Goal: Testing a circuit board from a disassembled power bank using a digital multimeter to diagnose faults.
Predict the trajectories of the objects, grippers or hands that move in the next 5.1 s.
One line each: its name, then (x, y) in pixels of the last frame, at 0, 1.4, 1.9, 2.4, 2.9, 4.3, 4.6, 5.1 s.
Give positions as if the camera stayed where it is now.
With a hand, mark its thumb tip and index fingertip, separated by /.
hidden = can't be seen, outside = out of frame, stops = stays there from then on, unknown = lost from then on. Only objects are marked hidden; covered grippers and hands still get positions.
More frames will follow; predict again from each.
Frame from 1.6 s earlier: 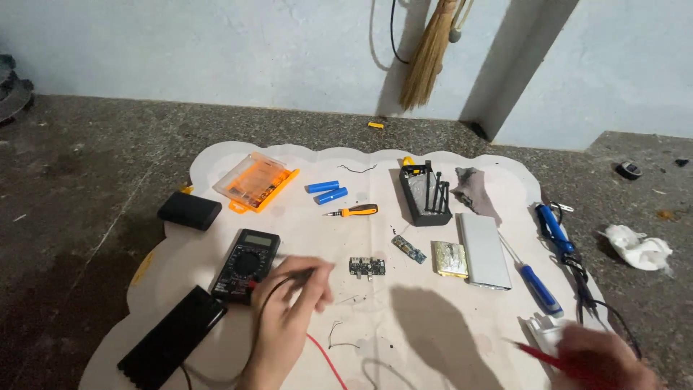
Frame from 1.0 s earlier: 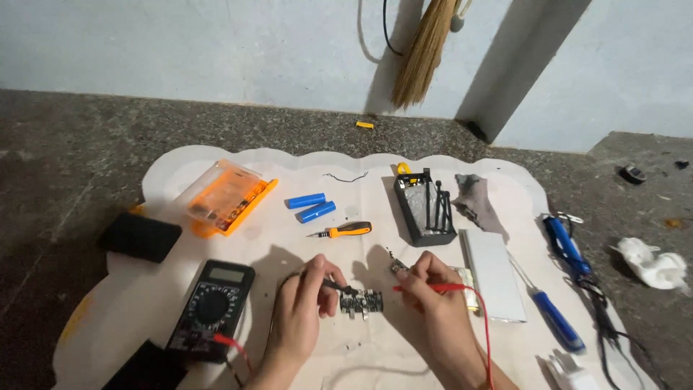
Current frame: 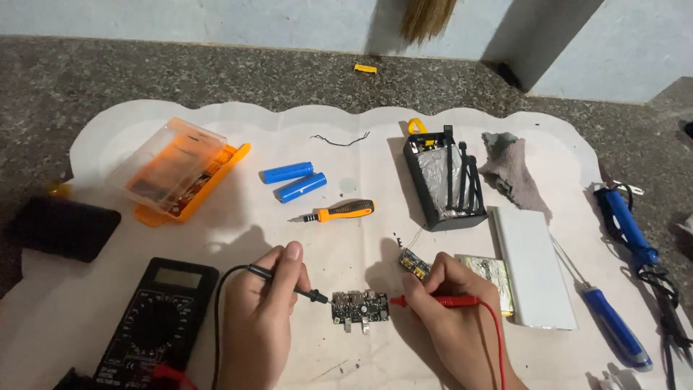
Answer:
black multimeter probe: (288, 284) (294, 284) (294, 285) (301, 286) stops
red multimeter probe: (435, 301) (420, 311) (425, 309) (426, 305) (427, 303) stops
left hand: (292, 248)/(299, 301) (315, 256)/(313, 307) (320, 259)/(317, 306) (330, 265)/(327, 308) stops
right hand: (407, 279)/(432, 306) (383, 292)/(408, 314) (388, 289)/(414, 312) (394, 284)/(417, 307) (396, 283)/(421, 306) (405, 285)/(427, 308) (406, 284)/(430, 308) (406, 281)/(432, 305)

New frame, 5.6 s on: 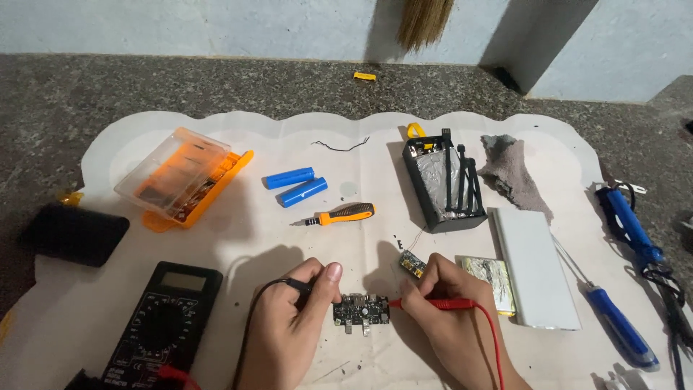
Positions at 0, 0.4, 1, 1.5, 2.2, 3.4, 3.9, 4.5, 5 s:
red multimeter probe: (433, 304) (432, 302) (431, 283) (431, 283) (421, 285) (408, 277) (409, 281) stops
right hand: (407, 285)/(431, 308) (399, 283)/(423, 305) (406, 273)/(406, 287) (406, 269)/(419, 311) (387, 293)/(398, 306) (385, 294)/(402, 298) (380, 300)/(394, 301) (379, 300)/(392, 303) (378, 296)/(400, 306)

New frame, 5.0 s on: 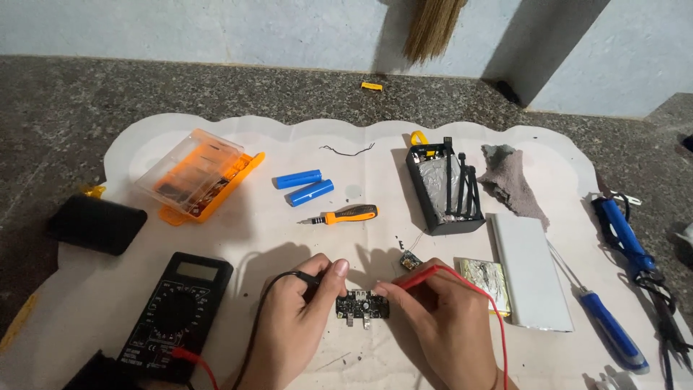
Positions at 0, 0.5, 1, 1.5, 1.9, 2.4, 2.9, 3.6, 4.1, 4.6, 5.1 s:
right hand: (379, 290)/(400, 300) (387, 290)/(389, 286) (384, 287)/(394, 288) stops

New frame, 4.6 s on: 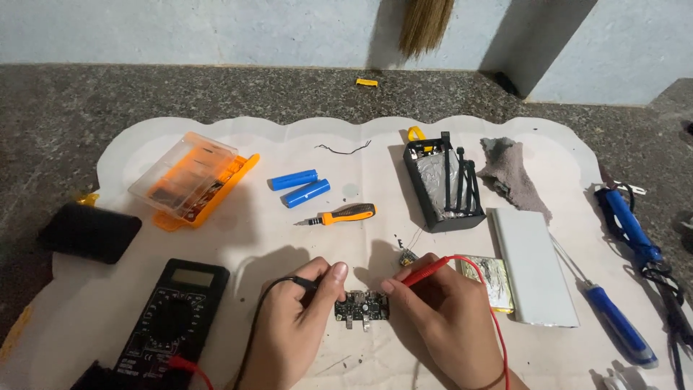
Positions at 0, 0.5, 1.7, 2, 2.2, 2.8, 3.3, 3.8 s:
right hand: (385, 285)/(395, 289) (385, 285)/(395, 290) (387, 284)/(396, 287) (388, 282)/(395, 287) (388, 283)/(395, 287) (387, 283)/(394, 288) (388, 282)/(394, 287) (377, 294)/(378, 293)

